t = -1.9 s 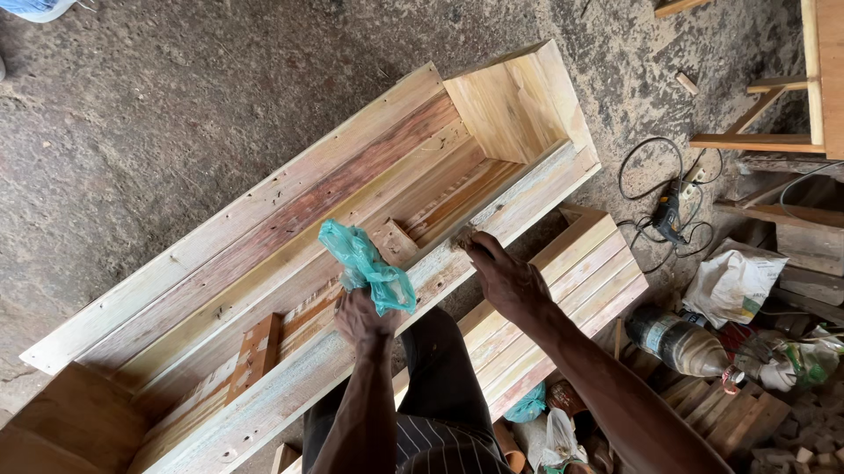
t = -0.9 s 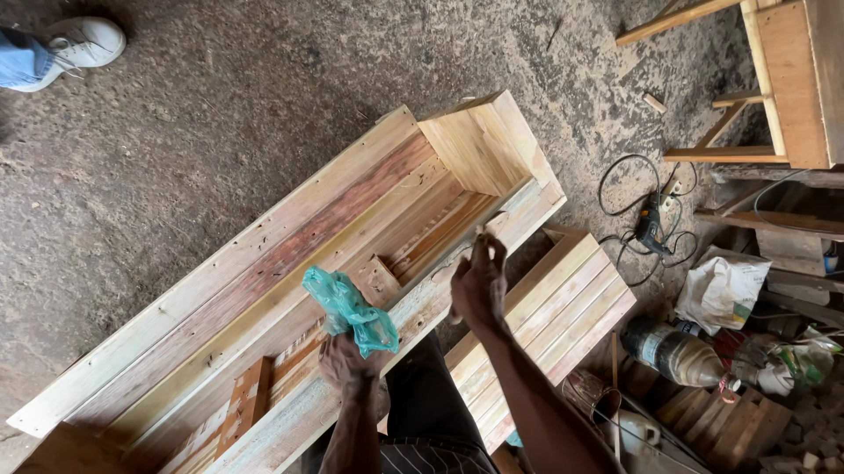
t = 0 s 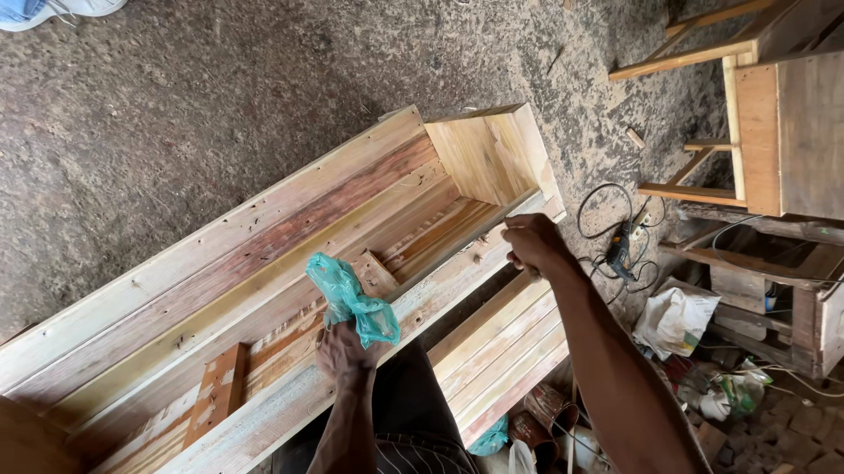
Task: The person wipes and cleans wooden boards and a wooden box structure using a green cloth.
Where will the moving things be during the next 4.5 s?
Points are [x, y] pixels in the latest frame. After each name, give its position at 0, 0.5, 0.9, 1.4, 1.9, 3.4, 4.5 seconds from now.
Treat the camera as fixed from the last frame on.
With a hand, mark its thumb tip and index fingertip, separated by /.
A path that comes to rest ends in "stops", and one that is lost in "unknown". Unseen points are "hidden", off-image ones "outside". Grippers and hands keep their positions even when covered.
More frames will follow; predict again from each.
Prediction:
putty knife with wooden handle: [512, 237] [449, 287] [484, 273] [472, 275] [495, 277] [558, 204] [528, 225]
right hand: [508, 237]/[506, 224] [440, 291]/[437, 279] [481, 281]/[471, 270] [471, 282]/[466, 268] [493, 288]/[480, 265] [554, 206]/[553, 200] [524, 221]/[518, 214]

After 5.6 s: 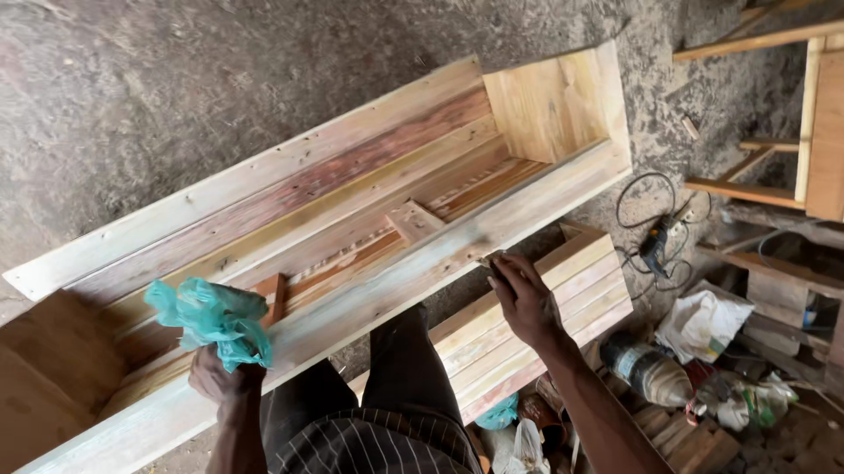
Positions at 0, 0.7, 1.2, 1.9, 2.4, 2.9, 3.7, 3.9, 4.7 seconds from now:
green plastic bag: [214, 319] [229, 317] [228, 314] [226, 310] [229, 312] [241, 308] [238, 312] [237, 310] [231, 313]
putty knife with wooden handle: [497, 270] [425, 284] [425, 295] [313, 363] [490, 235] [372, 302] [483, 240] [444, 249] [384, 308]
left hand: [244, 343]/[234, 348] [259, 340]/[250, 349] [253, 342]/[249, 346] [258, 340]/[245, 345] [255, 339]/[248, 345] [267, 341]/[258, 340] [267, 341]/[249, 330] [269, 335]/[256, 340] [259, 338]/[252, 342]
right hand: [495, 281]/[495, 260] [414, 288]/[419, 268] [422, 291]/[436, 266] [312, 381]/[314, 349] [484, 232]/[477, 221] [358, 310]/[371, 293] [472, 231]/[470, 216] [440, 247]/[430, 246] [380, 316]/[374, 283]

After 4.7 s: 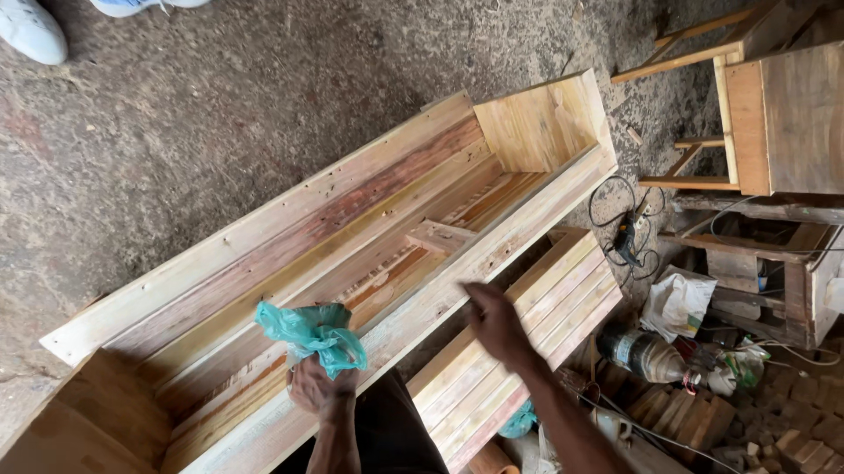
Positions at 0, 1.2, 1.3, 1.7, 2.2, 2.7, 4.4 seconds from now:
putty knife with wooden handle: [471, 299] [529, 236] [533, 236] [520, 243] [443, 308] [460, 288] [526, 283]
left hand: [342, 353]/[334, 360] [336, 366]/[325, 371] [345, 366]/[328, 366] [355, 367]/[328, 372] [349, 355]/[338, 363] [349, 354]/[337, 362] unknown
right hand: [468, 306]/[457, 280] [531, 247]/[525, 237] [538, 238]/[530, 227] [516, 234]/[507, 230] [433, 303]/[431, 298] [457, 281]/[459, 292] [519, 291]/[528, 271]

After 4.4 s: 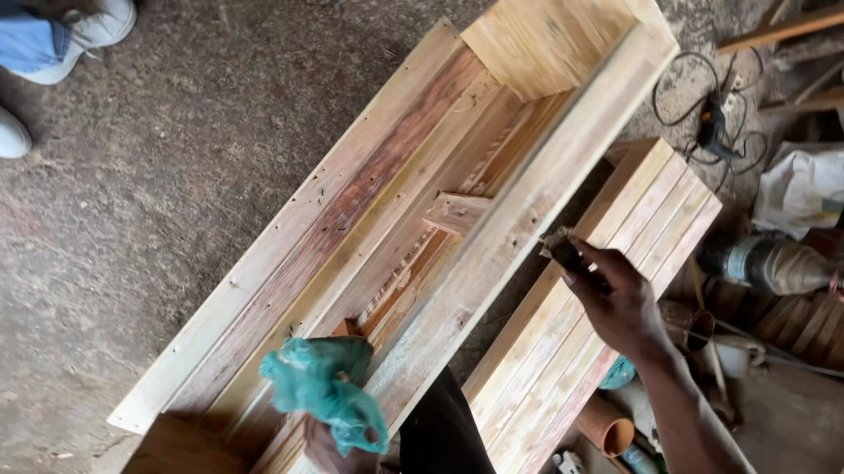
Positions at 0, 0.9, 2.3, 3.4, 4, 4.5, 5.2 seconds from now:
putty knife with wooden handle: [575, 261] [545, 276] [543, 280] [499, 275] [529, 253] [553, 241] [528, 259]
right hand: [566, 274]/[574, 244] [556, 308]/[527, 276] [539, 302]/[517, 266] [512, 314]/[493, 280] [539, 284]/[525, 252] [567, 263]/[540, 235] [544, 292]/[512, 265]

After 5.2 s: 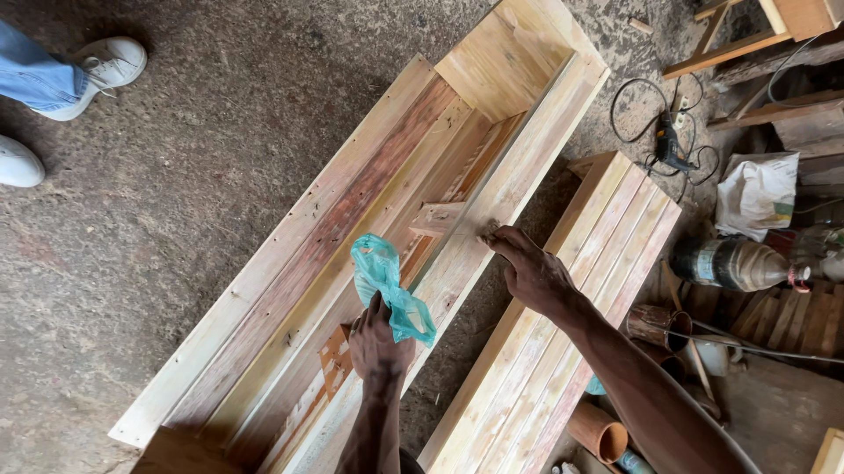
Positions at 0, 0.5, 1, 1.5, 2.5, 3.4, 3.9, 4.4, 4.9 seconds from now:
green plastic bag: [389, 287] [390, 285] [390, 283] [392, 282] [382, 285] [387, 279] [385, 279] [379, 289] [344, 324]
putty knife with wooden handle: [500, 242] [482, 280] [539, 216] [536, 201] [466, 318] [475, 287] [466, 295] [422, 379] [478, 285]
left hand: [397, 322]/[397, 300] [396, 323]/[398, 296] [394, 324]/[397, 300] [401, 316]/[399, 302] [392, 325]/[389, 301] [399, 319]/[394, 307] [398, 319]/[395, 310] [390, 337]/[385, 308] [361, 363]/[360, 344]
right hand: [515, 269]/[487, 249] [484, 291]/[463, 266] [553, 244]/[525, 220] [557, 220]/[533, 199] [465, 335]/[455, 319] [490, 313]/[469, 295] [466, 309]/[459, 299] [425, 388]/[419, 385] [490, 313]/[465, 298]

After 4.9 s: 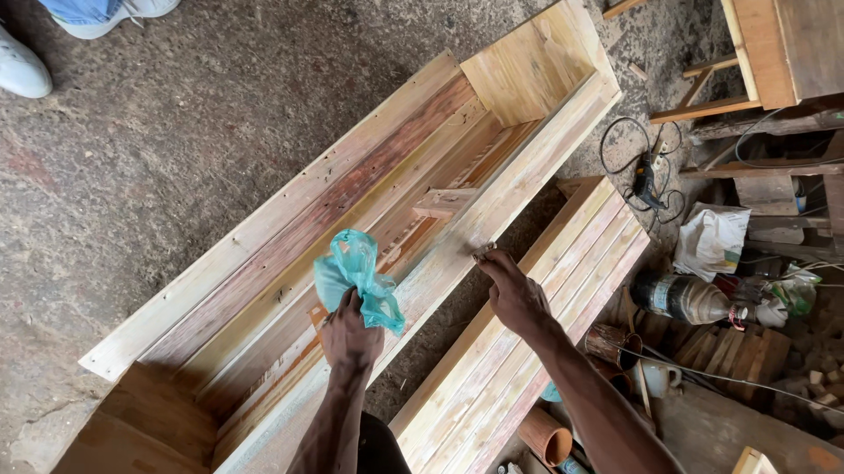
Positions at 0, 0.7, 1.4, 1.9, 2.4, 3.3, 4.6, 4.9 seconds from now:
green plastic bag: [356, 278] [366, 285] [313, 323] [255, 376] [281, 361] stops
putty knife with wooden handle: [489, 258] [489, 259] [502, 272] [460, 309] [408, 370] [417, 362] [395, 355] [406, 331]
left hand: [368, 316]/[368, 299] [372, 322]/[369, 306] [315, 357]/[310, 335] [269, 399]/[258, 385] [283, 395]/[284, 374] [297, 392]/[292, 376] [293, 399]/[289, 388] [293, 397]/[290, 384]
right hand: [496, 285]/[475, 268] [489, 272]/[481, 257] [500, 290]/[489, 265] [460, 317]/[449, 294] [407, 372]/[409, 347] [427, 379]/[413, 358] [394, 368]/[397, 315] [401, 333]/[399, 304]

